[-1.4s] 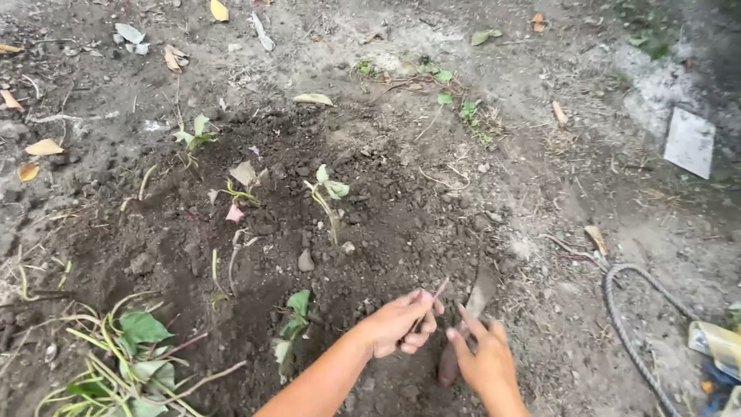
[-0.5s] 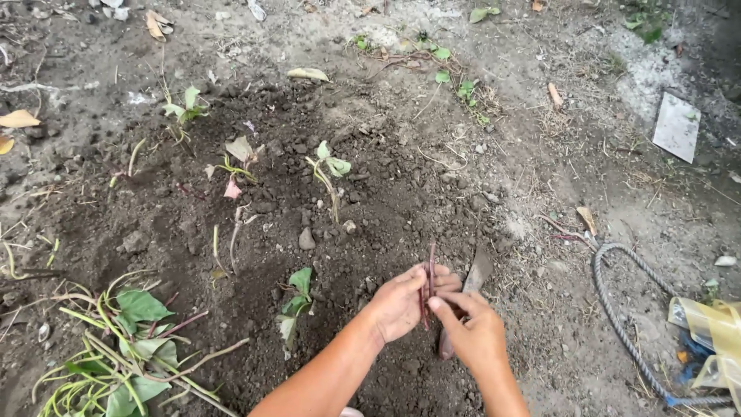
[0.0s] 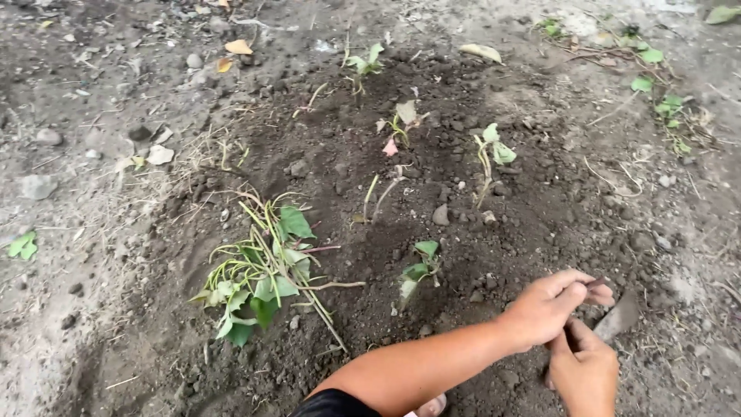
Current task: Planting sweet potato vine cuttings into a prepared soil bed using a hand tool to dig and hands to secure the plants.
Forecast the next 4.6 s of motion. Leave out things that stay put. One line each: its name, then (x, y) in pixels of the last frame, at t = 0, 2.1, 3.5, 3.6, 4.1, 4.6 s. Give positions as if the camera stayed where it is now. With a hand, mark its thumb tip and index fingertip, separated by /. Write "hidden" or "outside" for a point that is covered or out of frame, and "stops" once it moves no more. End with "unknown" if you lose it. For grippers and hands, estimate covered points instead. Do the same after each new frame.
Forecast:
knife with a brown handle: (608, 327) (639, 353) (552, 202) (560, 207) (583, 209) (575, 195)
bunch of short leafless cuttings: (585, 295) (587, 229) (507, 172) (507, 172) (508, 179) hidden
left hand: (583, 289)/(606, 291) (579, 234)/(584, 244) (491, 181)/(502, 166) (490, 179)/(500, 166) (495, 181)/(505, 177) (501, 197)/(497, 161)
right hand: (553, 326)/(542, 336) (616, 358)/(649, 333) (557, 225)/(560, 211) (564, 229)/(569, 215) (583, 235)/(591, 219) (575, 223)/(582, 203)

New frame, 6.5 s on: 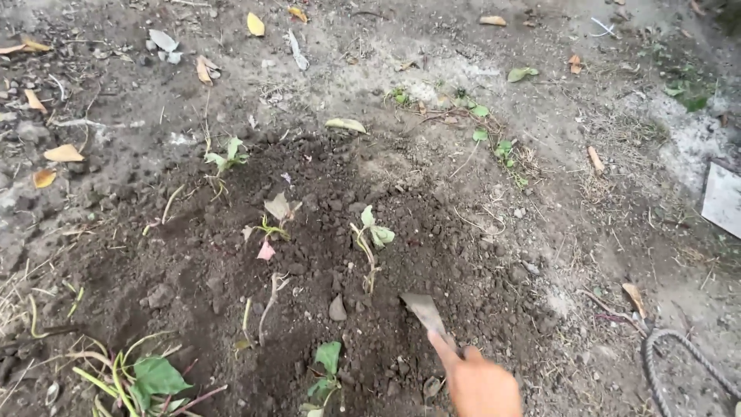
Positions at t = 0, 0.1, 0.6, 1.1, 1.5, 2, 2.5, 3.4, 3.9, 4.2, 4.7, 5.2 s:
knife with a brown handle: (435, 326) (436, 321) (396, 300) (473, 322) (480, 334) (563, 381) stops
curved reddish bare vine cutting: hidden hidden hidden hidden outside outside outside (434, 325) (449, 330) (463, 335) (619, 310) (592, 357)
vine cutting with two green leaves: hidden hidden hidden hidden hidden hidden hidden hidden outside outside (604, 271) (593, 347)
right hand: (456, 366)/(433, 330) (453, 355)/(436, 324) (402, 323)/(405, 292) (486, 358)/(485, 324) (510, 387)/(505, 348) outside unknown

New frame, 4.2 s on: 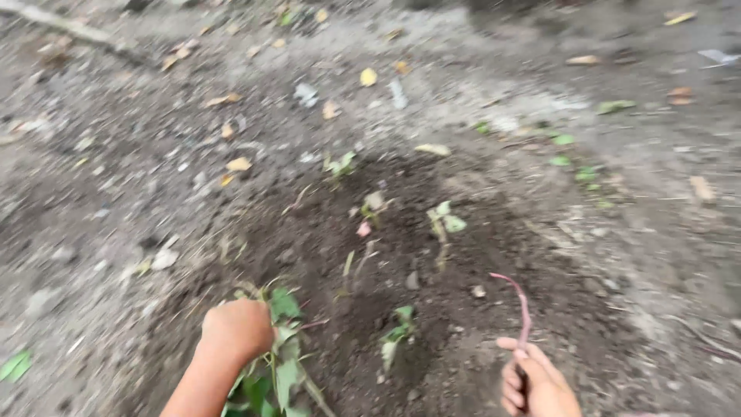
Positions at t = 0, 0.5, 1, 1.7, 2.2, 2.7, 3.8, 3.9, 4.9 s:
knife with a brown handle: outside outside outside outside outside outside (571, 361) (540, 340) (600, 369)
curved reddish bare vine cutting: (524, 313) (677, 284) (652, 332) (611, 356) (574, 334) (498, 229) (500, 235) (505, 234) (502, 241)
vine cutting with two green leaves: (257, 303) (649, 237) (644, 311) (606, 327) (573, 299) (503, 212) (510, 213) (514, 213) (517, 223)
left hand: (265, 323)/(261, 325) (620, 253)/(618, 256) (646, 347)/(644, 342) (617, 369)/(628, 361) (579, 336)/(590, 328) (520, 249)/(527, 240) (517, 247)/(522, 239) (520, 250)/(526, 240) (517, 256)/(521, 245)
right hand: (517, 353)/(502, 342) (664, 331)/(658, 313) (655, 383)/(673, 362) (632, 388)/(598, 388) (595, 381)/(594, 359) (611, 415)/(611, 411) (574, 341)/(581, 323) (547, 332)/(552, 312) (607, 346)/(609, 322)

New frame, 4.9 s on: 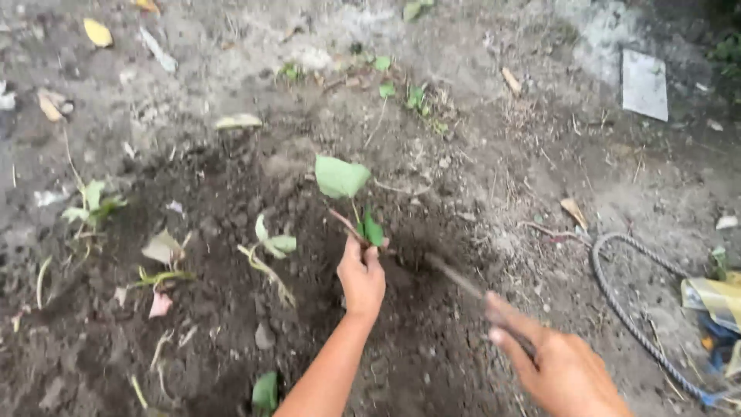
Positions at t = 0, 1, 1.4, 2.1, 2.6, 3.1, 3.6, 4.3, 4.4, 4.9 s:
knife with a brown handle: (480, 297) (432, 295) (440, 288) (443, 300) (466, 308) (460, 293) (453, 330) (420, 345) (399, 347) (374, 327)
curved reddish bare vine cutting: (351, 228) (395, 232) (358, 221) (383, 232) (411, 239) stops
vine cutting with two green leaves: (355, 208) (402, 213) (364, 211) (390, 213) (427, 231) (419, 227) stops
left hand: (371, 243)/(371, 226) (389, 249)/(389, 253) (374, 239)/(379, 235) (386, 248)/(386, 252) (388, 261)/(403, 252) (396, 271)/(390, 222) (404, 289)/(382, 247) (355, 301)/(352, 261) (354, 298)/(347, 263) (344, 285)/(342, 261)
right hand: (484, 326)/(478, 287) (436, 309)/(441, 289) (450, 310)/(453, 288) (454, 312)/(457, 300) (475, 314)/(478, 300) (467, 304)/(469, 287) (463, 346)/(465, 329) (428, 386)/(427, 343) (409, 394)/(404, 353) (375, 364)/(375, 324)

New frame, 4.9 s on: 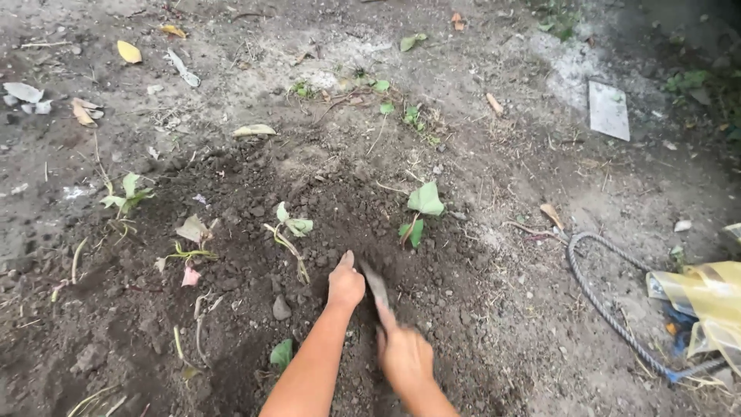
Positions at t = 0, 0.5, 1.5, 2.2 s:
knife with a brown handle: (381, 301) (428, 320) (406, 315) (392, 302)
left hand: (350, 273)/(348, 254) (382, 285)/(370, 263) (362, 313)/(369, 304) (343, 276)/(352, 286)
right hand: (380, 337)/(380, 303) (433, 366)/(428, 335) (414, 349)/(408, 315) (393, 334)/(396, 301)

